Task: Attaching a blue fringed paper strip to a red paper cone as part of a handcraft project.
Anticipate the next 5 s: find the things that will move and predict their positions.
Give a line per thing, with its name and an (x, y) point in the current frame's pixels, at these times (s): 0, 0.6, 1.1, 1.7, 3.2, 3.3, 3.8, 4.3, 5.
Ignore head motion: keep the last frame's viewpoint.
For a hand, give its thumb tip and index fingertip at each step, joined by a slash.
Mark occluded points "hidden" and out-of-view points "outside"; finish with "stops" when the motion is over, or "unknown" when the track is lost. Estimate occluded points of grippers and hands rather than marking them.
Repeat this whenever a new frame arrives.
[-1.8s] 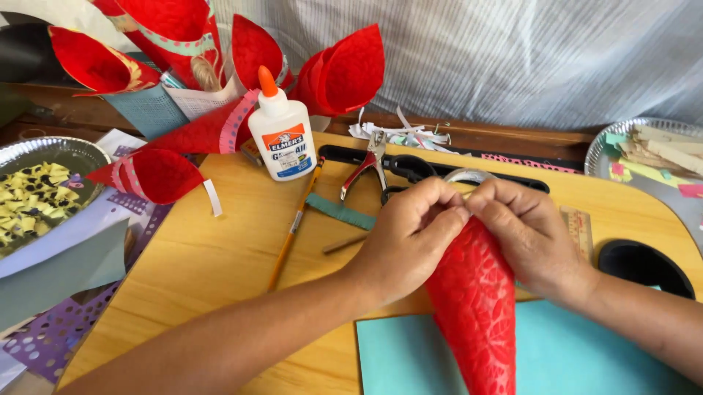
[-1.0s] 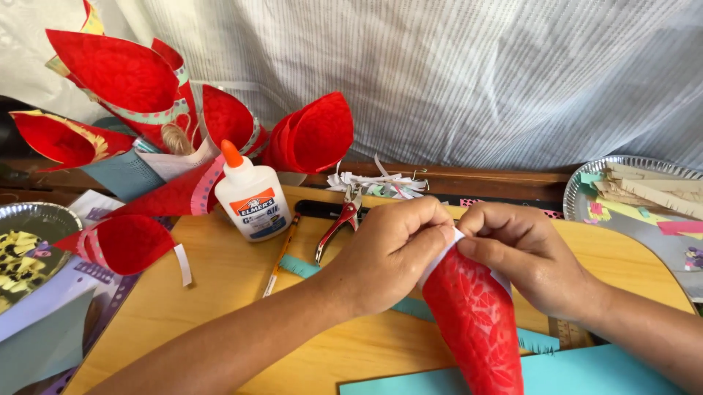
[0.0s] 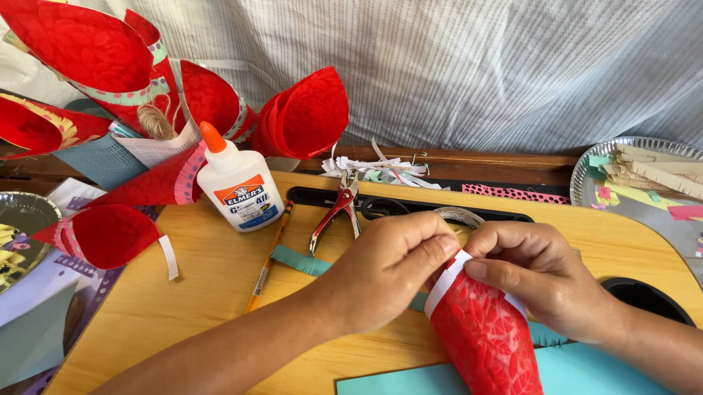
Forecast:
red paper cone with white taped rim: (483, 331) (482, 333) (476, 341) (476, 348) (471, 348) (471, 347) (510, 286) (454, 247) (610, 273)
white tape backing strip: (514, 303) (510, 300) (496, 267) (484, 284) (489, 306) (490, 305) (524, 208) (565, 186) (526, 207)
left hand: (454, 240)/(447, 268) (452, 269)/(455, 276) (458, 268)/(461, 278) (457, 279)/(463, 288) (454, 285)/(463, 291) (457, 283)/(461, 292) (436, 233)/(434, 243) (403, 175)/(404, 189) (442, 244)/(445, 251)
right hand: (472, 266)/(469, 277) (477, 266)/(475, 261) (474, 269)/(470, 264) (476, 280)/(465, 276) (474, 275)/(470, 284) (474, 270)/(480, 285) (559, 191)/(544, 194) (584, 151)/(606, 194) (641, 251)/(587, 204)

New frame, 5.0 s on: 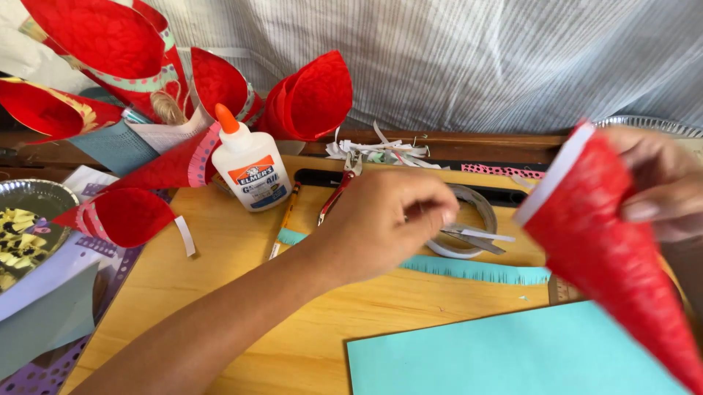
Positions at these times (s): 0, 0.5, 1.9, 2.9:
red paper cone with white taped rim: (602, 236) (614, 228) (602, 211) hidden
blue fringed paper strip: (423, 264) (423, 264) (384, 215) (401, 274)
left hand: (447, 213)/(450, 220) (476, 283)/(490, 262) (382, 191)/(366, 213) (430, 249)/(451, 252)
right hand: (630, 214)/(581, 175) (635, 186)/(596, 150) (616, 167)/(590, 129) unknown

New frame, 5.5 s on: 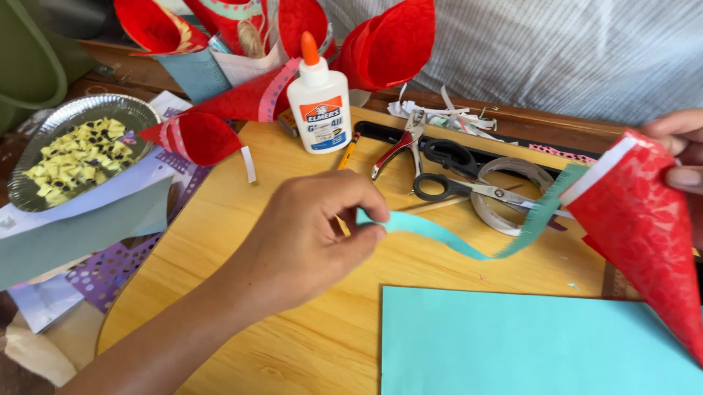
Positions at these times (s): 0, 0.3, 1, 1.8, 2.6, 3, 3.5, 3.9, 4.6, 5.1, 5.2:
red paper cone with white taped rim: (637, 225) (608, 214) (550, 201) (509, 205) (507, 201) (508, 202) (506, 205) (510, 209) (533, 197) (532, 199) (543, 196)
blue fringed paper strip: (483, 255) (352, 179) (451, 310) (391, 296) (361, 310) (326, 313) (302, 319) (348, 340) (492, 322) (519, 280) (525, 297)
left hand: (378, 229)/(383, 227) (236, 133)/(238, 94) (521, 210)/(521, 184) (510, 356)/(555, 312) (492, 336)/(497, 340) (495, 318)/(496, 327) (479, 349)/(462, 346) (480, 349)/(478, 345) (490, 309)/(522, 301) (510, 288)/(515, 315) (514, 306)/(500, 329)
right hand: (670, 176)/(652, 129) (633, 161)/(636, 123) (556, 220)/(554, 178) (543, 202)/(537, 164) (539, 207)/(539, 182) (539, 209)/(538, 183) (539, 211)/(534, 181) (541, 216)/(539, 184) (558, 209)/(557, 162) (555, 208)/(552, 158) (564, 207)/(566, 158)

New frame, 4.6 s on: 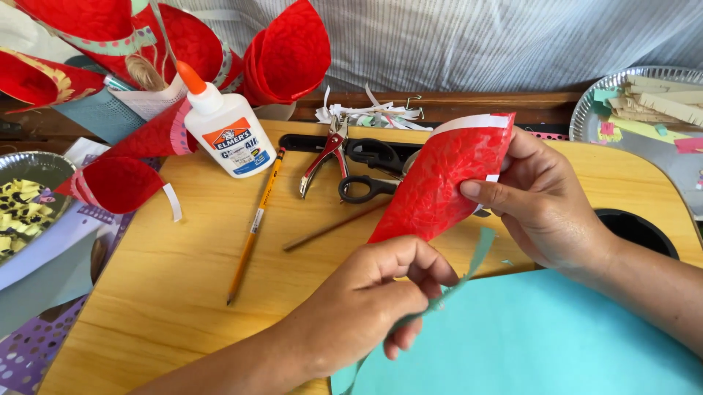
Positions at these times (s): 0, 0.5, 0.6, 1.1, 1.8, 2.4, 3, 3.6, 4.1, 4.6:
red paper cone with white taped rim: (445, 181) (445, 183) (454, 179) (477, 173) (471, 193) (473, 168) (482, 166) (474, 162) (477, 159) (475, 171)
blue fringed paper strip: (423, 313) (445, 266) (451, 282) (401, 280) (415, 232) (321, 250) (315, 225) (353, 295) (360, 304) (309, 370)
left hand: (418, 301)/(450, 286) (435, 275)/(448, 300) (441, 293)/(433, 318) (439, 289)/(447, 291) (472, 165)/(470, 162) (295, 210)/(294, 185) (368, 315)/(374, 305) (342, 317)/(353, 285) (340, 329)/(344, 302) (377, 379)/(399, 378)
right hand: (467, 189)/(460, 142) (465, 188)/(456, 139) (472, 185)/(468, 138) (494, 182)/(492, 125) (495, 167)/(518, 151) (504, 153)/(512, 118) (509, 152)/(519, 117) (507, 150)/(514, 114) (506, 150)/(513, 118) (508, 153)/(519, 118)

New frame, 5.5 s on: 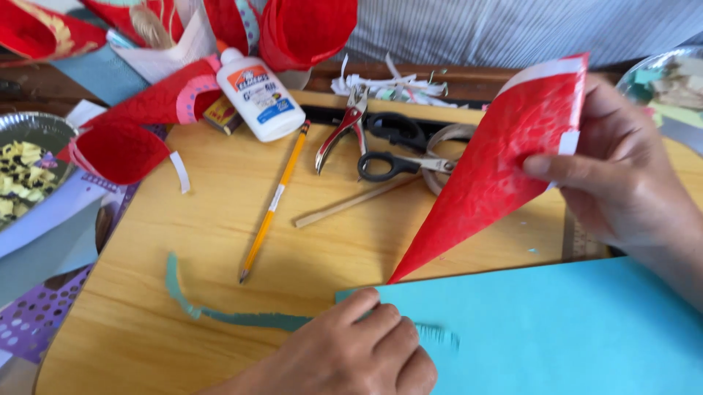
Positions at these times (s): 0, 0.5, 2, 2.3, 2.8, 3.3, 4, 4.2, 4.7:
red paper cone with white taped rim: (505, 159) (503, 171) (489, 186) (490, 191) (448, 179) (412, 209) (447, 219) (452, 214) (380, 200)
blue fringed paper strip: (288, 323) (265, 307) (297, 349) (301, 344) (506, 208) (470, 253) (466, 189) (463, 190) (304, 284)
left hand: (413, 346)/(396, 366) (381, 338)/(380, 335) (427, 363)/(425, 338) (436, 371)/(429, 346) (479, 226)/(494, 225) (461, 256)/(469, 260) (460, 194)/(458, 197) (456, 196)/(454, 200) (475, 237)/(460, 249)
right hand: (532, 168)/(540, 100) (644, 72)/(517, 113) (508, 229)/(489, 192) (503, 239)/(488, 199) (466, 245)/(479, 186) (495, 193)/(481, 224) (473, 201)/(455, 210) (490, 190)/(483, 142) (526, 211)/(458, 208)

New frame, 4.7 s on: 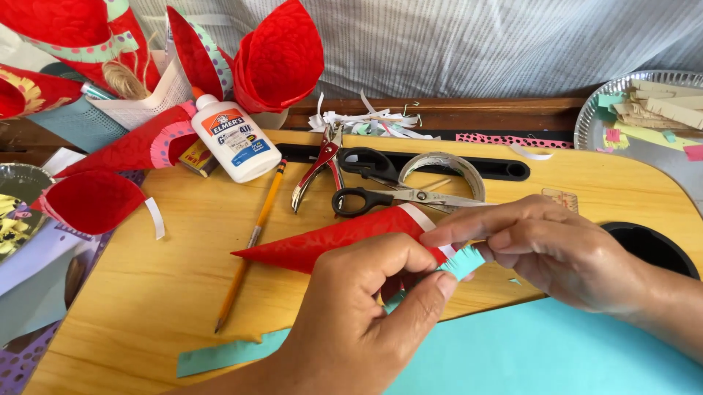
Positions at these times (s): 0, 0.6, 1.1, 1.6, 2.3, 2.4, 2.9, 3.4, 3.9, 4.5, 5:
blue fringed paper strip: (275, 340) (290, 345) (290, 351) (290, 350) (288, 349) (288, 349) (287, 349) (287, 350) stops
left hand: (448, 279)/(434, 292) (437, 289)/(428, 305) (436, 298)/(419, 321) stops
right hand: (501, 245)/(435, 244) (476, 252)/(431, 254) (463, 261)/(421, 260) (465, 260)/(422, 260) (465, 264)/(422, 259) (465, 265)/(422, 260) (459, 283)/(422, 260) (457, 279)/(413, 249) (453, 296)/(468, 305) (474, 230)/(458, 278) (457, 289)/(461, 300)

